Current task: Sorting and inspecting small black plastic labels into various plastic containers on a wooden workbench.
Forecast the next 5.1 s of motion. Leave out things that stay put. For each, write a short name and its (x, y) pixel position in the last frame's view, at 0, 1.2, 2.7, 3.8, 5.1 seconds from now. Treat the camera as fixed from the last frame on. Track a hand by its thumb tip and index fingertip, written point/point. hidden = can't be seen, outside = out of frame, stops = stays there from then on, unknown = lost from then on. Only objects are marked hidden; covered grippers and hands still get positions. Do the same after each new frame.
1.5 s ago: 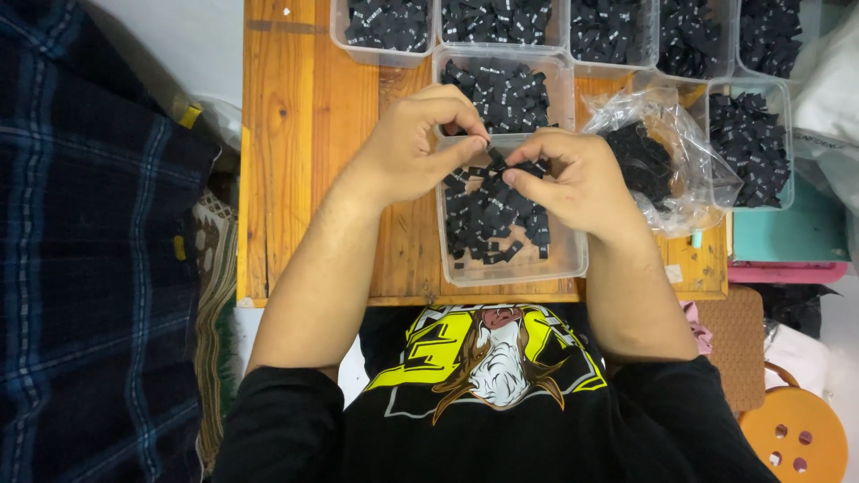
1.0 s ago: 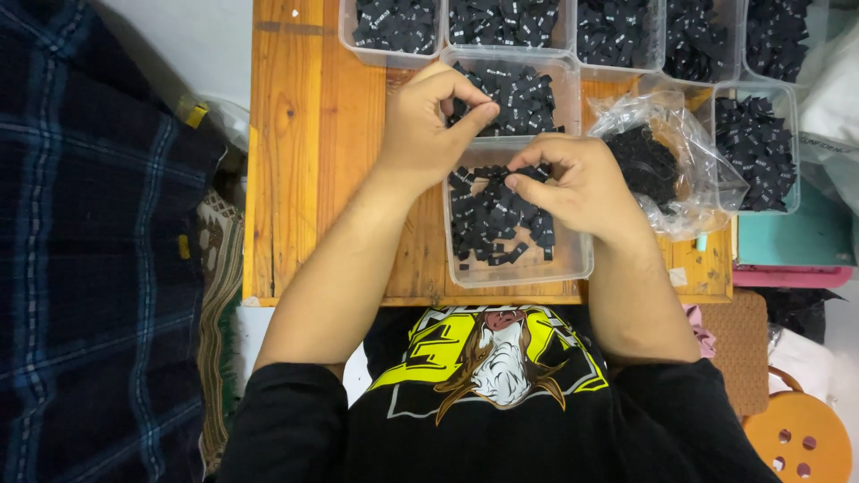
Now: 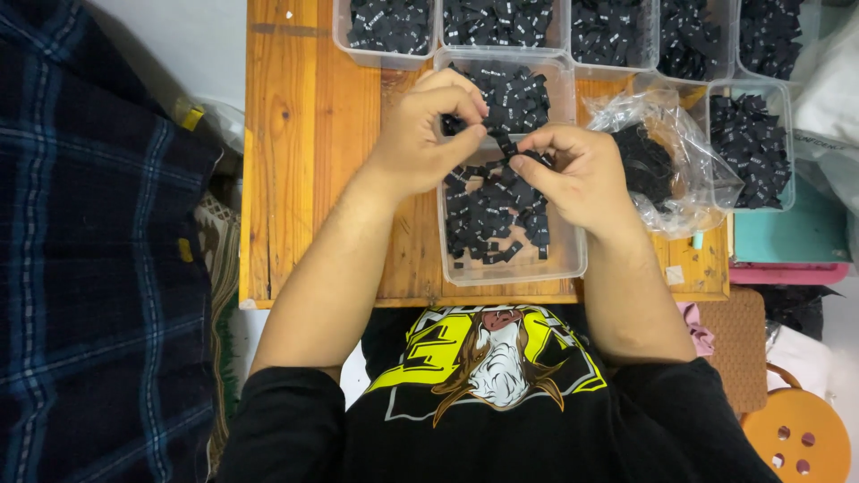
left hand: (483, 124)/(477, 134) (489, 102)/(491, 90) (498, 147)/(494, 154) (488, 102)/(475, 119) (472, 93)/(472, 101)
right hand: (515, 158)/(517, 152) (513, 156)/(515, 151) (521, 145)/(522, 146) (512, 153)/(511, 155) (502, 165)/(501, 159)

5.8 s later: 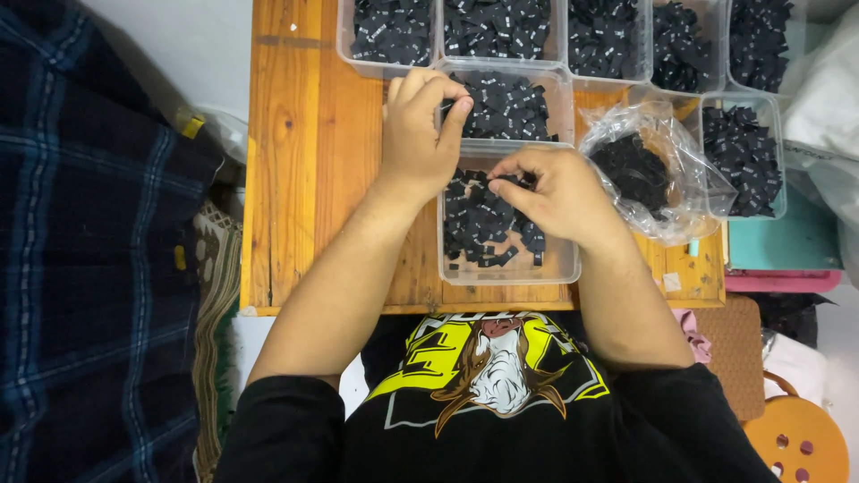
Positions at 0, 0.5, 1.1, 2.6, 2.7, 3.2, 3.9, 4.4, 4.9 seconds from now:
small bunch of black labels: (519, 180) (516, 183) (514, 188) (510, 195) (510, 195) (510, 197) (509, 200) (509, 201) (529, 168)
left hand: (466, 98)/(466, 103) (465, 97)/(465, 104) (468, 100)/(465, 107) (467, 100)/(466, 108) (466, 100)/(466, 108) (468, 101)/(467, 108) (467, 103)/(468, 110) (471, 106)/(477, 96) (497, 171)/(491, 165)
right hand: (492, 184)/(490, 177) (490, 188)/(487, 183) (491, 194)/(486, 188) (489, 202)/(484, 197) (489, 203)/(484, 197) (490, 206)/(484, 200) (489, 210)/(483, 204) (489, 211)/(484, 205) (513, 165)/(511, 161)

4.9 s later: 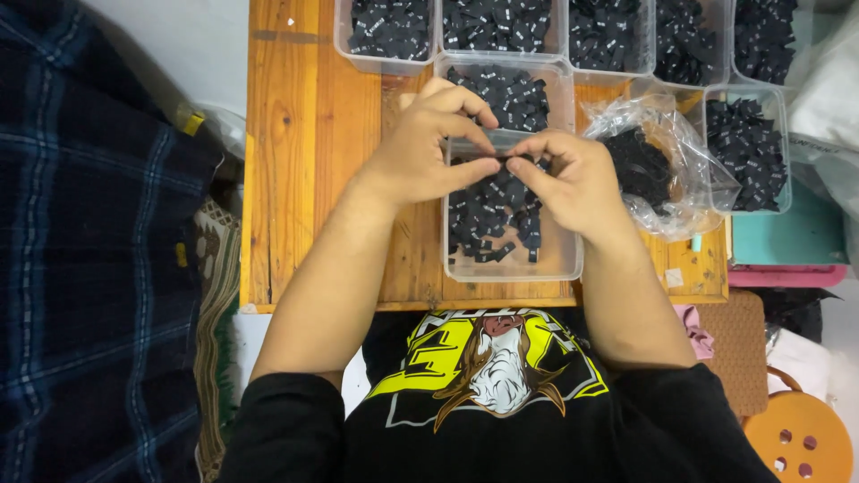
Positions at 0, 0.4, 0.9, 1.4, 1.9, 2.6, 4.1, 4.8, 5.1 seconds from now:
left hand: (497, 166)/(490, 160) (482, 138)/(476, 143) (501, 174)/(488, 170) (484, 142)/(476, 145) (504, 165)/(492, 168) (506, 183)/(494, 179) (499, 174)/(487, 180) (503, 161)/(497, 162) (503, 160)/(497, 162)

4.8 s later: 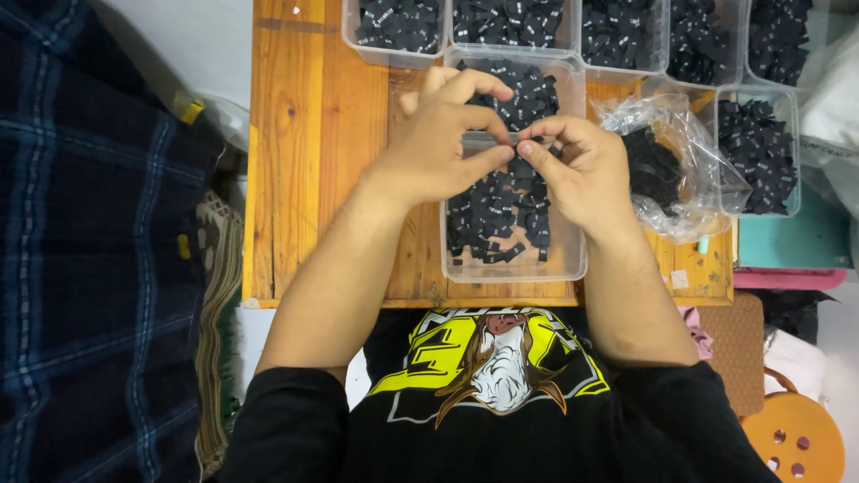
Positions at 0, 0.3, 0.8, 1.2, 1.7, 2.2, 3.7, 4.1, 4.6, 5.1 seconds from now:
left hand: (513, 156)/(507, 157) (513, 155)/(507, 157) (489, 135)/(481, 142) (491, 114)/(488, 122) (473, 99)/(475, 108) (485, 130)/(486, 135) (485, 129)/(486, 133) (502, 163)/(498, 151) (497, 169)/(485, 168) (484, 146)/(483, 150)
right hand: (520, 143)/(523, 133) (518, 148)/(521, 135) (515, 150)/(517, 146) (491, 185)/(493, 187) (530, 234)/(510, 206) (519, 204)/(507, 195) (515, 194)/(487, 177) (534, 174)/(517, 149) (532, 173)/(523, 149) (534, 170)/(530, 147)

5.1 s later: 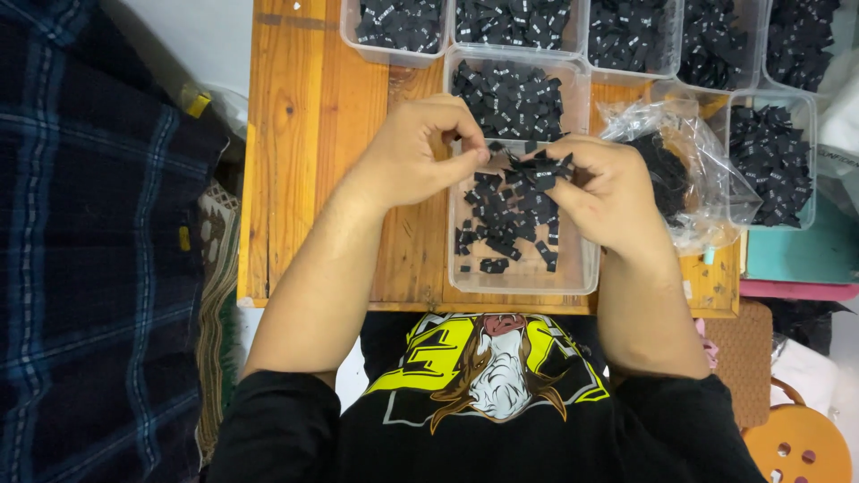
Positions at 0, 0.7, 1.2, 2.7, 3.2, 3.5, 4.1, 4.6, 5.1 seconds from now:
handful of black labels: (540, 169) (534, 156) (534, 157) (542, 152) (540, 153) (543, 151) (540, 151) (539, 156) (523, 171)
left hand: (484, 154)/(483, 158) (490, 154)/(481, 149) (486, 137)/(480, 143) (490, 120)/(487, 120) (511, 164)/(504, 163) (492, 141)/(485, 145) (497, 148)/(506, 142) (495, 149)/(491, 154) (494, 131)/(486, 143)
right hand: (536, 178)/(532, 155) (544, 167)/(528, 148) (546, 168)/(526, 149) (534, 159)/(531, 142) (533, 159)/(531, 144) (533, 157)/(533, 151) (530, 161)/(526, 145) (526, 165)/(524, 156) (524, 182)/(544, 197)

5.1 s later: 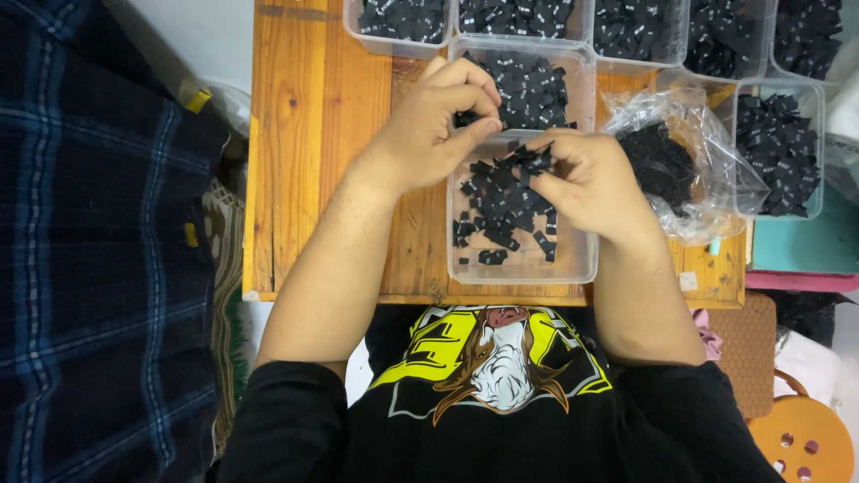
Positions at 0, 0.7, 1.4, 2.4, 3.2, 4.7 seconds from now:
left hand: (500, 120)/(492, 132) (501, 156)/(510, 155) (494, 118)/(501, 106) (498, 147)/(492, 150) (504, 140)/(503, 145) (344, 26)/(340, 27)
right hand: (530, 172)/(551, 188) (525, 162)/(528, 165) (525, 162)/(538, 177) (526, 161)/(529, 161) (504, 172)/(509, 154) (509, 195)/(506, 172)

